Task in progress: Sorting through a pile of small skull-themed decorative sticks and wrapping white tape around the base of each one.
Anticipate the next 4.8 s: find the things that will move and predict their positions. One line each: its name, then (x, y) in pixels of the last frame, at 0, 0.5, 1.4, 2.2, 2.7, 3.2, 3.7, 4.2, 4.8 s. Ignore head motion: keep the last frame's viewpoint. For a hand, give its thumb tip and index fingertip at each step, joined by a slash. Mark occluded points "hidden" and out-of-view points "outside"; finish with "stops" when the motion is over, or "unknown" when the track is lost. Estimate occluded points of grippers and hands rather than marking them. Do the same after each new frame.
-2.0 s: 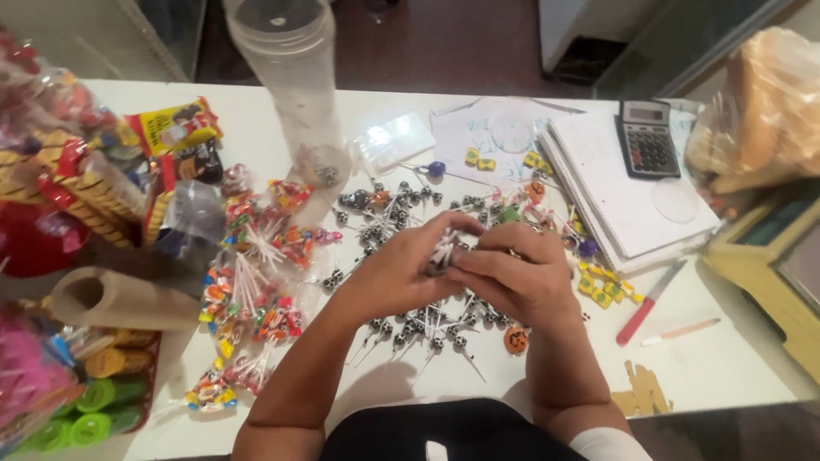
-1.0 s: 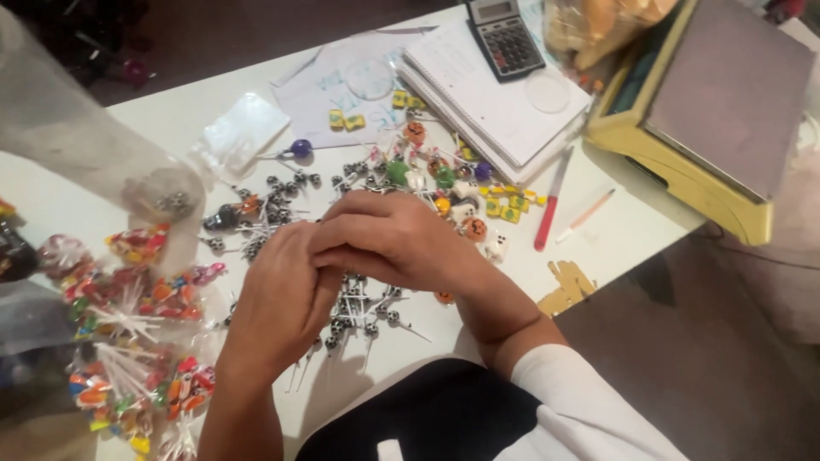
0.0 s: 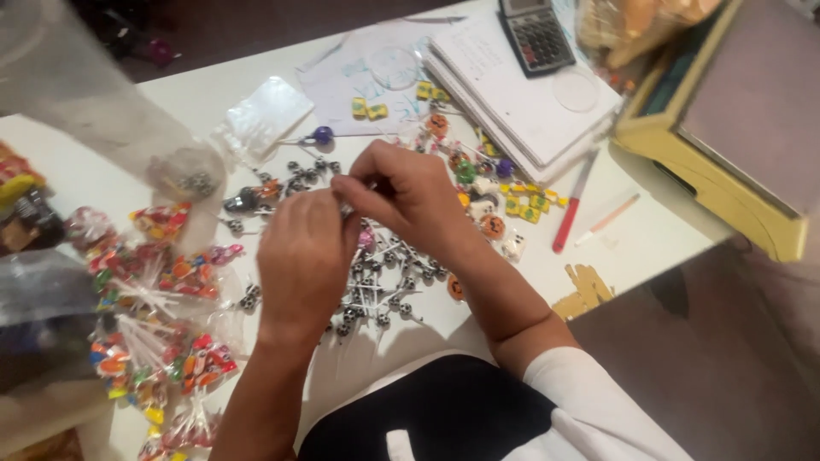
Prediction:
bundle of lollipops with white sticks: (346, 209) (329, 213) (295, 221) (255, 206) (259, 203) (251, 227) (255, 208) (250, 209) (242, 220)
small whitish tape roll: hidden hidden (449, 204) (437, 205) (389, 197) (307, 197) (310, 201) (298, 198) (304, 205)
left hand: (365, 209)/(338, 200) (377, 272)/(384, 268) (303, 225)/(323, 225) (259, 200)/(295, 206) (277, 203)/(297, 220) (306, 234)/(285, 183) (280, 198)/(300, 183) (271, 199)/(308, 193) (258, 214)/(285, 193)
right hand: (334, 189)/(346, 183) (354, 255)/(358, 235) (503, 166)/(489, 158) (430, 220)/(434, 210) (405, 207)/(396, 200) (326, 223)/(324, 202) (317, 226)/(300, 171) (325, 224)/(316, 225) (316, 223)/(331, 224)

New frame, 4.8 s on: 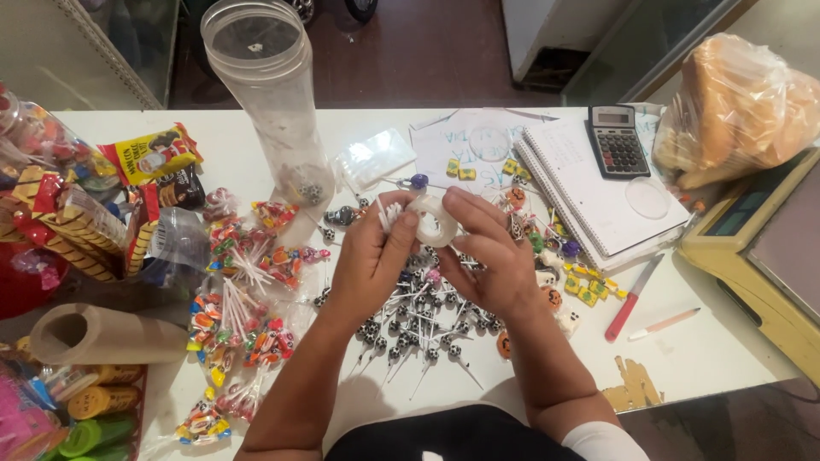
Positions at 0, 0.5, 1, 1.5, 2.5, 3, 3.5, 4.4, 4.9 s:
bundle of lollipops with white sticks: (389, 219) (402, 232) (413, 237) (415, 237) (414, 239) (402, 238) (414, 244) (426, 244) (410, 240)
small whitish tape roll: (433, 222) (445, 218) (448, 223) (448, 223) (452, 221) (442, 222) (443, 233) (441, 227) (442, 220)
left hand: (409, 216)/(423, 209) (432, 239)/(439, 225) (430, 234)/(432, 210) (434, 239)/(437, 219) (439, 241)/(440, 221) (431, 235)/(432, 212) (435, 244)/(437, 220) (431, 239)/(426, 217) (430, 235)/(430, 210)
right hand: (433, 239)/(451, 241) (444, 235)/(464, 208) (461, 230)/(465, 193) (462, 227)/(464, 207) (471, 221)/(475, 203) (453, 227)/(456, 203) (463, 236)/(458, 223) (464, 219)/(458, 223) (447, 228)/(457, 200)

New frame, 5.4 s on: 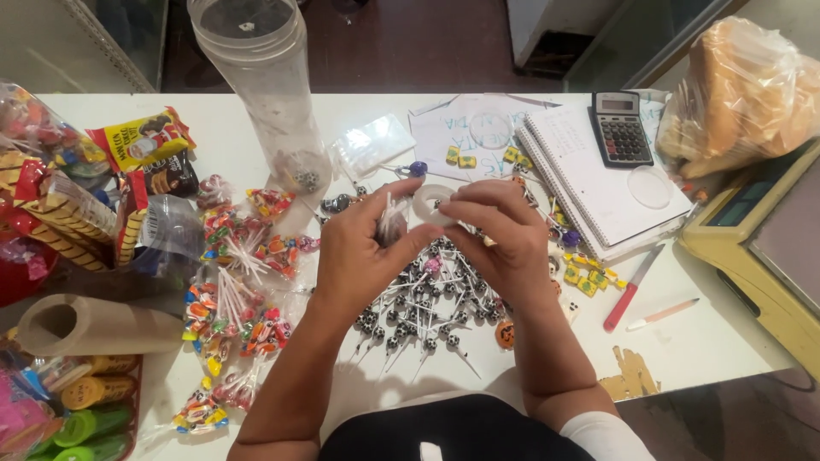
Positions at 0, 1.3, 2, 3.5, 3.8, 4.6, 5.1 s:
bundle of lollipops with white sticks: (392, 222) (415, 257) (406, 250) (406, 239) (417, 252) (400, 235) (402, 233)
small whitish tape roll: (436, 205) (454, 217) (455, 219) (446, 227) stops
left hand: (435, 232)/(417, 186) (442, 243)/(445, 214) (438, 241)/(444, 204) (427, 232)/(433, 212) (424, 233)/(439, 215) (426, 233)/(429, 206) (428, 235)/(430, 207)
right hand: (442, 220)/(443, 205) (464, 214)/(457, 181) (468, 208)/(455, 185) (479, 234)/(447, 217) (454, 228)/(450, 227) (466, 233)/(443, 222) (470, 227)/(449, 229)

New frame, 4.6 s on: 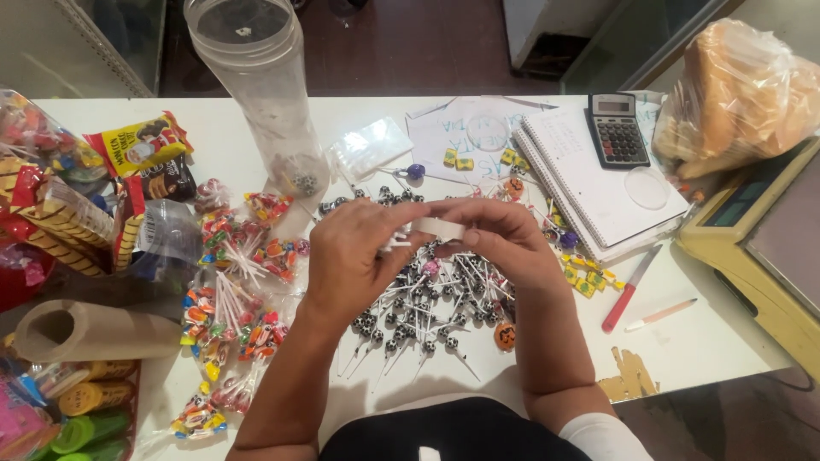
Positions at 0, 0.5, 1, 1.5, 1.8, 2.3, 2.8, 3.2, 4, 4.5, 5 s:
bundle of lollipops with white sticks: (397, 239) (399, 237) (420, 256) (398, 237) (404, 244) (397, 238) (395, 238) (407, 243) (396, 241) (409, 243) (409, 243)

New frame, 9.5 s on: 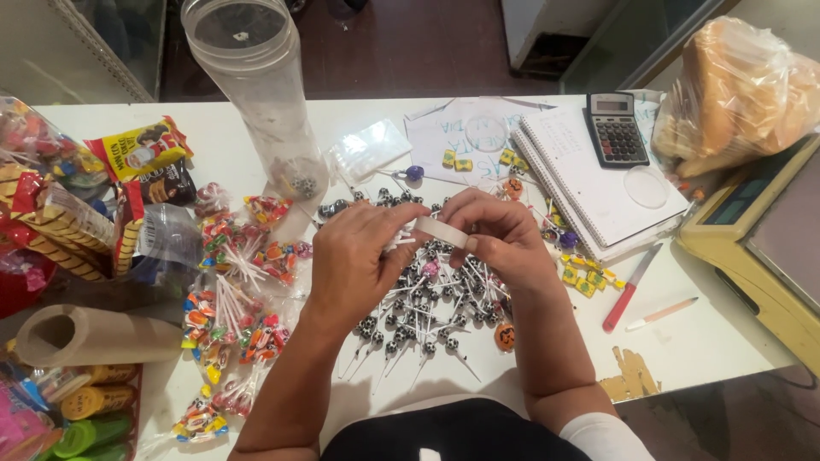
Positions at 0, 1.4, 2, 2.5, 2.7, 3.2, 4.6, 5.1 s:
bundle of lollipops with white sticks: (401, 237) (418, 244) (402, 237) stops
right hand: (464, 246)/(449, 236) (455, 230)/(443, 226) (452, 239)/(439, 228) (458, 239)/(447, 232) (460, 235)/(445, 231) (455, 240)/(440, 230) (465, 231)/(449, 231) (461, 236)/(446, 232)

